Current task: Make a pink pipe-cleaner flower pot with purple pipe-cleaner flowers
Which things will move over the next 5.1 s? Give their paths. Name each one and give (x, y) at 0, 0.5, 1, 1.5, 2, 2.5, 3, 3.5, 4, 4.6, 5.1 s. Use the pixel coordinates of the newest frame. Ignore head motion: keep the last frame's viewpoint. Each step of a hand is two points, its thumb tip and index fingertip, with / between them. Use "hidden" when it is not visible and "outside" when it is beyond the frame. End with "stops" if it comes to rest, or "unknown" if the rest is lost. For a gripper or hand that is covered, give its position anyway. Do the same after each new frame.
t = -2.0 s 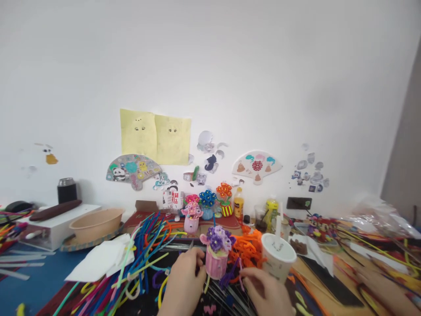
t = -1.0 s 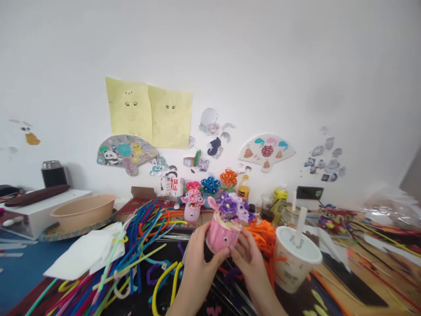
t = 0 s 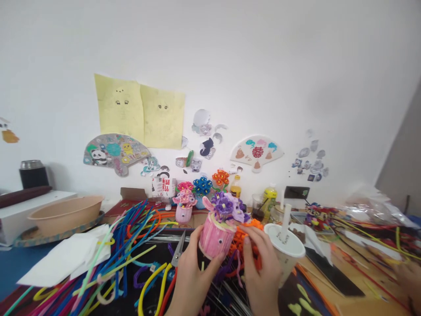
right hand: (249, 243)/(240, 231) (246, 244)/(241, 239) (246, 244)/(242, 240) (250, 240)/(248, 240) (249, 236)/(245, 239) (246, 239)/(248, 245) (244, 240)/(247, 246) (247, 239)/(244, 239) (225, 244)/(230, 226) (235, 240)/(235, 228) (239, 242)/(234, 228)

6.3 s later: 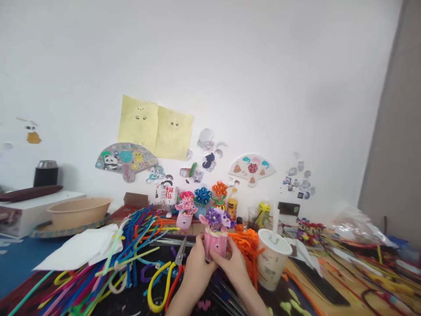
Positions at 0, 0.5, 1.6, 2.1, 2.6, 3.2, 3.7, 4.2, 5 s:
pink pipe-cleaner pot with purple flowers: (216, 237) (216, 240) (220, 246) (219, 245) (217, 243) (219, 245) (219, 245) (207, 235) (219, 241)
left hand: (215, 257)/(209, 239) (218, 262)/(209, 241) (222, 266)/(214, 245) (221, 266)/(213, 244) (219, 265)/(210, 242) (219, 267)/(213, 244) (220, 266)/(214, 244) (213, 254)/(201, 238) (219, 264)/(213, 239)
right hand: (213, 252)/(219, 235) (232, 236)/(231, 234) (231, 239)/(232, 242) (234, 239)/(235, 242) (231, 240)/(232, 240) (231, 241)/(231, 243) (230, 241)/(231, 243) (225, 255)/(226, 263) (217, 256)/(220, 238)

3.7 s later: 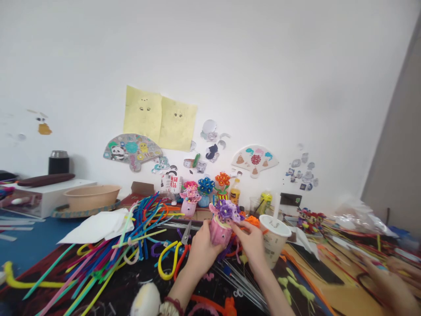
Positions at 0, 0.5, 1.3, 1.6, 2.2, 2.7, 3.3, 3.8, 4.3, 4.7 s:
pink pipe-cleaner pot with purple flowers: (221, 227) (210, 219) (221, 223) (226, 221) (221, 223) (220, 224) (222, 228) stops
left hand: (221, 245)/(216, 227) (215, 235)/(204, 221) (220, 243)/(215, 222) (214, 233)/(214, 216) (218, 225)/(214, 236) (216, 222)/(215, 229) (216, 228)/(217, 232) (218, 226)/(219, 228) stops
right hand: (231, 223)/(232, 226) (226, 236)/(227, 243) (219, 235)/(221, 221) (219, 233)/(230, 218) (215, 237)/(224, 224) (209, 241)/(222, 220) (223, 229)/(225, 217) stops

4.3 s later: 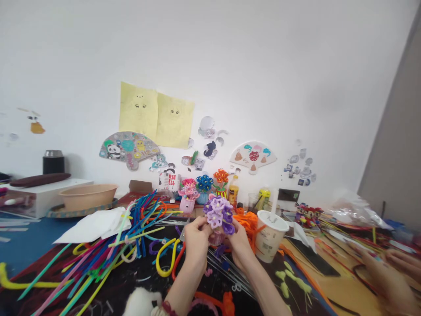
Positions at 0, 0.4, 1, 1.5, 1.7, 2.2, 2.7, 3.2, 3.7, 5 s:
left hand: (217, 223)/(216, 225) (217, 222)/(216, 225) (217, 223)/(220, 221) (216, 224)/(219, 219) (217, 223)/(218, 221) (217, 223)/(216, 224) (216, 222)/(215, 226) (215, 227)/(216, 235) (217, 224)/(215, 233) (220, 225)/(222, 225)
right hand: (217, 227)/(219, 216) (217, 227)/(219, 215) (219, 227)/(223, 215) (219, 226)/(223, 214) (220, 227)/(223, 214) (219, 227)/(222, 214) (220, 226)/(220, 218) (219, 226)/(221, 221) (220, 225)/(222, 220) (223, 224)/(223, 226)

